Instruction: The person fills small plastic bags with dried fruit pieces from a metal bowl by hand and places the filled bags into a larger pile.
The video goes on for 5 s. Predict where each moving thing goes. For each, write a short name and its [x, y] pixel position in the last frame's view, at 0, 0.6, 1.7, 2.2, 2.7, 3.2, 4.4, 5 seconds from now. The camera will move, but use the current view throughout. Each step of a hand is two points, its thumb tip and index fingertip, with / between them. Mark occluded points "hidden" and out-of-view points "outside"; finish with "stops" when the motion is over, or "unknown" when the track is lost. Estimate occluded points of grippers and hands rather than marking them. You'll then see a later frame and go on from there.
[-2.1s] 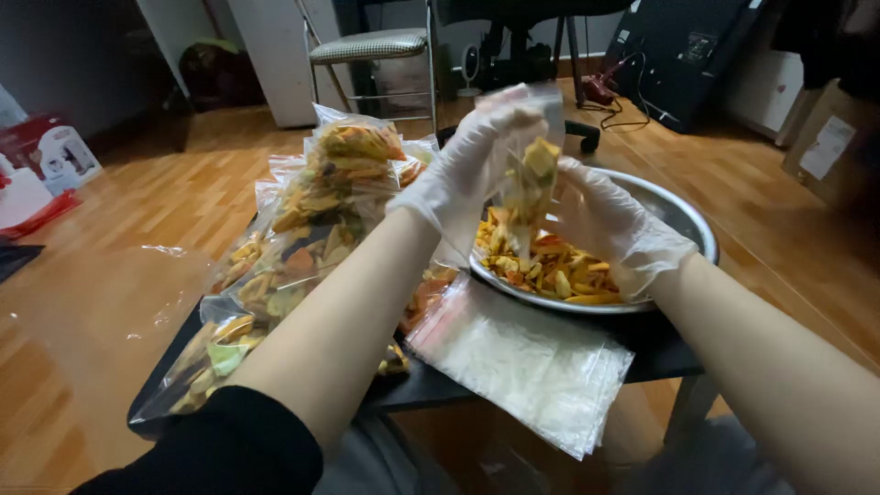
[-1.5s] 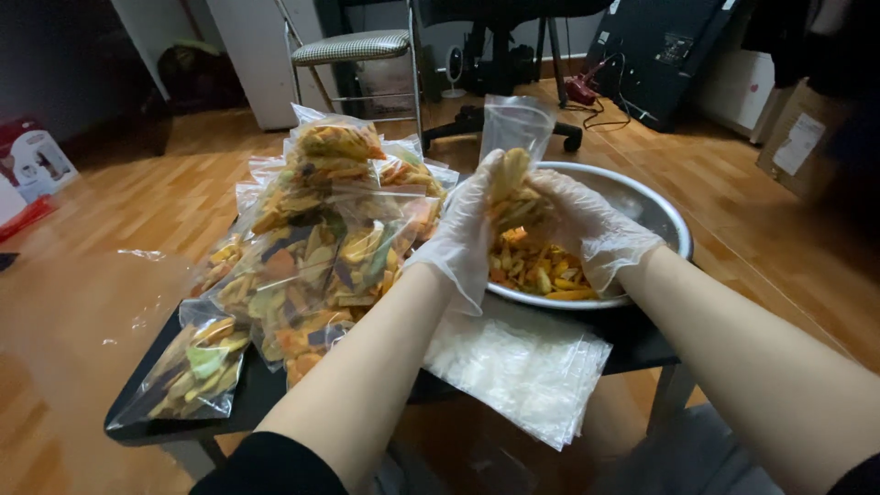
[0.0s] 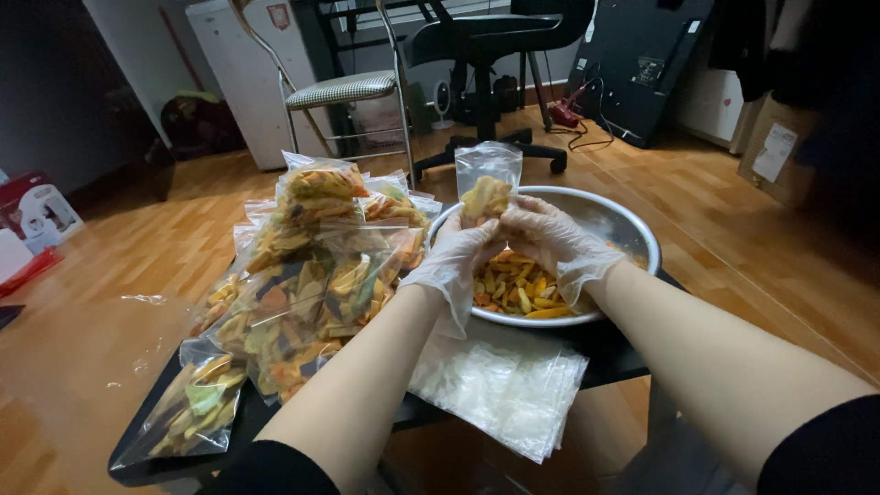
clear zip bag of dried fruit: [488, 199] [487, 194] [483, 201] [482, 201] [499, 210] [498, 217] [511, 254] [508, 252]
handful of dried fruit pieces: hidden hidden hidden hidden hidden hidden [556, 280] [562, 234]
left hand: [501, 216]/[487, 207] [493, 210]/[485, 202] [502, 209]/[492, 202] [497, 209]/[486, 208] [511, 221]/[500, 211] [510, 219]/[501, 211] [479, 200]/[464, 192] [489, 214]/[485, 209]
right hand: [494, 213]/[505, 197] [500, 205]/[506, 193] [499, 207]/[505, 198] [504, 220]/[507, 205] [507, 203]/[520, 200] [487, 214]/[500, 210] [513, 286]/[514, 253] [536, 228]/[539, 206]

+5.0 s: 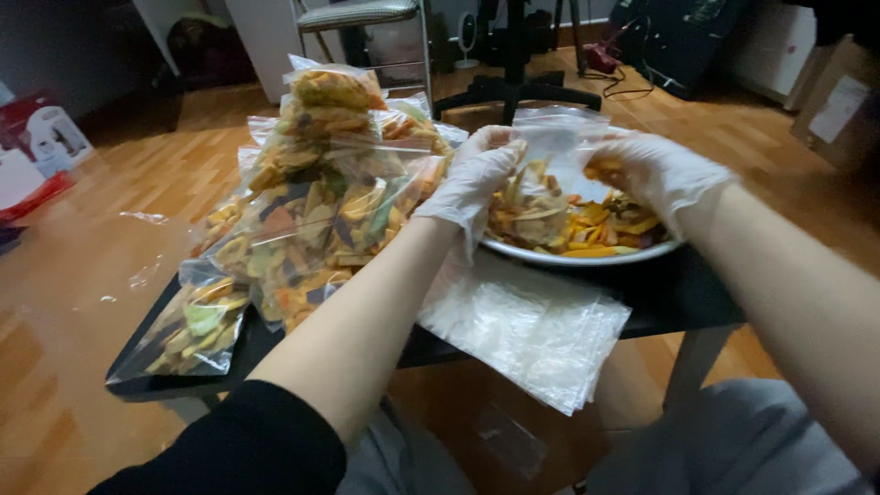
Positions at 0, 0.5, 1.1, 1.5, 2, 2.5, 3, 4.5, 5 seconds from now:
clear zip bag of dried fruit: [542, 186] [541, 191] [537, 189] [526, 180] [523, 176] [522, 181] [521, 179] [517, 172] [531, 164]
handful of dried fruit pieces: [605, 169] [604, 108] [576, 108] hidden hidden hidden hidden hidden hidden
handful of dried fruit pieces: hidden hidden hidden hidden [579, 205] [602, 77] [534, 85] hidden hidden
left hand: [523, 142]/[518, 138] [521, 144]/[522, 143] [517, 141]/[517, 144] [485, 144]/[485, 145] [488, 132]/[487, 138] [500, 133]/[493, 131] [496, 129]/[500, 124] [519, 132]/[517, 129] [551, 151]/[532, 147]
right hand: [576, 160]/[581, 136] [583, 103]/[579, 72] [559, 74]/[549, 114] [595, 112]/[571, 114] [543, 217]/[544, 205] [573, 74]/[573, 53] [515, 75]/[516, 50] [507, 177]/[531, 168] [528, 143]/[538, 140]

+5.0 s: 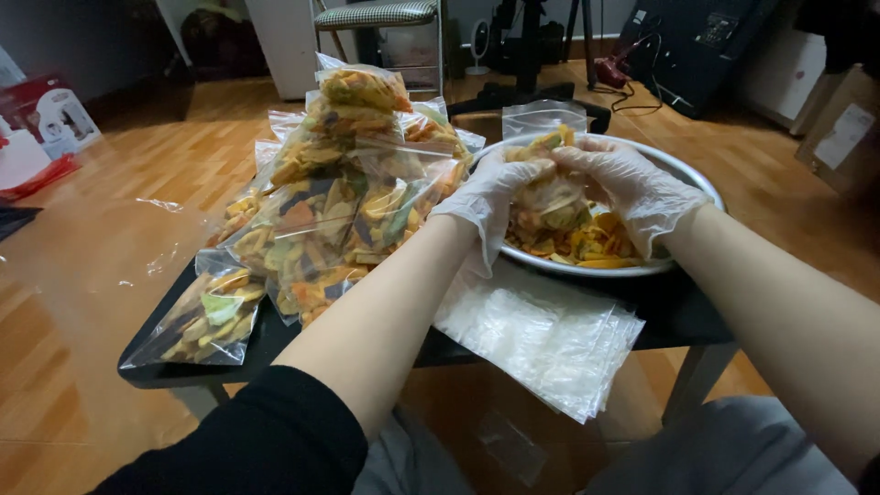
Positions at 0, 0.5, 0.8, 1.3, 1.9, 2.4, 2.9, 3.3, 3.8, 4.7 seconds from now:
left hand: [568, 162]/[548, 157] [550, 151]/[533, 138] [521, 136]/[521, 136] [540, 136]/[524, 138] [524, 141]/[516, 143] [525, 129]/[518, 129] [532, 138]/[526, 141] [534, 135]/[527, 135] [541, 142]/[527, 140] [543, 133]/[531, 139]
right hand: [546, 152]/[557, 150] [550, 146]/[558, 144] [565, 144]/[578, 142] [567, 135]/[588, 132] [573, 139]/[596, 140] [577, 132]/[599, 131] [569, 129]/[591, 134] [556, 130]/[593, 133] [541, 136]/[566, 133] [559, 135]/[580, 131]

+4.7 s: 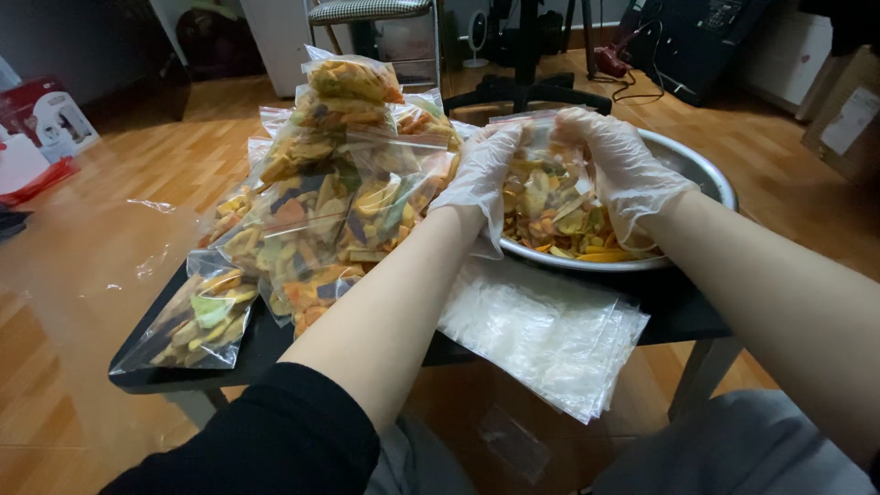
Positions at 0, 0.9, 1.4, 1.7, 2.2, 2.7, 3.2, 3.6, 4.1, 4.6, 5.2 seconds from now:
clear zip bag of dried fruit: [547, 182] [546, 180] [528, 166] [564, 140] [560, 150] [549, 130] [557, 153] [551, 154] [556, 156] [565, 150] [564, 156]
left hand: [538, 123]/[526, 129] [532, 118]/[524, 124] [494, 108]/[496, 111] [572, 141]/[554, 148] [551, 139]/[536, 147] [565, 142]/[550, 147] [559, 137]/[540, 146] [545, 139]/[532, 148] [570, 144]/[549, 157] [563, 126]/[554, 161] [558, 141]/[541, 147]
right hand: [554, 124]/[576, 120] [554, 119]/[574, 120] [513, 159]/[524, 149] [563, 116]/[571, 115] [549, 132]/[535, 135] [550, 121]/[553, 130] [552, 124]/[550, 129] [553, 135]/[555, 137] [547, 140]/[555, 124] [563, 114]/[556, 123] [566, 125]/[575, 115]

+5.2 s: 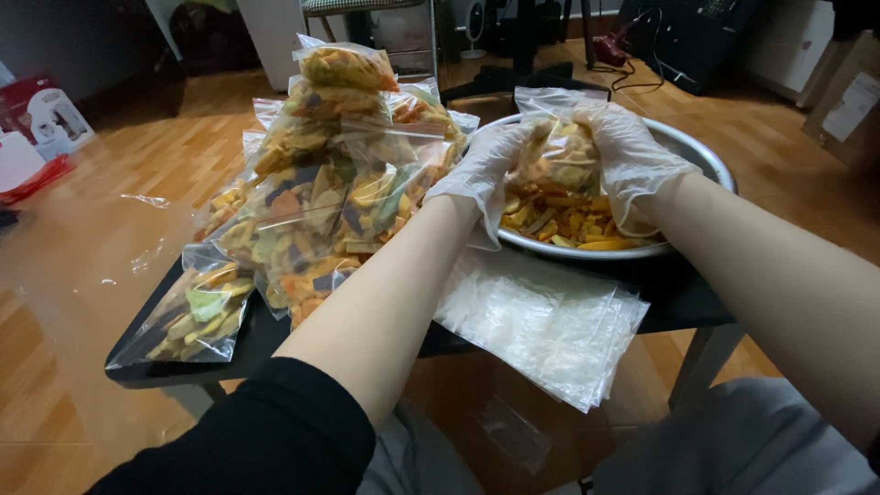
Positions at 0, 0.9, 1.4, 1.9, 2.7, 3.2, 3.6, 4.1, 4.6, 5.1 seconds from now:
clear zip bag of dried fruit: [561, 146] [562, 144] [552, 132] [538, 123] [550, 144] [533, 123] [406, 128] [299, 171] [317, 204] [268, 193]
left hand: [555, 131]/[538, 137] [574, 126]/[553, 138] [569, 127]/[550, 121] [558, 133]/[541, 116] [556, 127]/[548, 129] [511, 100]/[517, 107] [384, 101]/[384, 114] [273, 134]/[266, 139] [311, 183]/[221, 115] [210, 123]/[174, 94]
right hand: [563, 115]/[573, 104] [561, 116]/[572, 103] [547, 106]/[559, 112] [540, 95]/[546, 119] [585, 117]/[578, 113] [612, 94]/[578, 113] [551, 136]/[548, 134] [559, 153]/[556, 146] [541, 148]/[536, 141] [544, 163]/[538, 158]

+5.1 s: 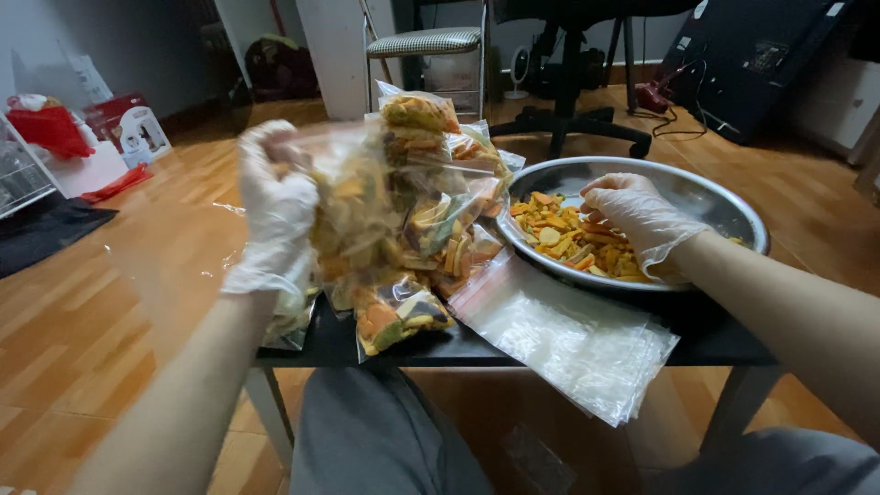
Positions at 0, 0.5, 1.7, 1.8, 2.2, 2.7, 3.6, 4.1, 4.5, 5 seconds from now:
clear zip bag of dried fruit: [344, 209] [324, 228] stops
empty clear zip bag: [567, 334] [567, 334] [588, 342] [589, 340] [591, 339] [591, 341] [575, 322] [567, 181] [567, 169] [594, 190]
left hand: [309, 150]/[288, 127] [309, 178]/[278, 158] [546, 373]/[557, 332] [552, 384]/[560, 336] [556, 390]/[558, 345] [547, 381]/[539, 339] [610, 393]/[583, 362] [512, 157]/[533, 149] [530, 140]/[535, 132] [618, 222]/[611, 209]
right hand: [583, 200]/[577, 195] [582, 201]/[577, 196] [582, 212]/[577, 208] [584, 213]/[577, 209] [582, 216]/[576, 211] [582, 217]/[576, 212] [583, 212]/[574, 216] [602, 156]/[592, 181] [592, 169]/[597, 170] [613, 167]/[618, 175]

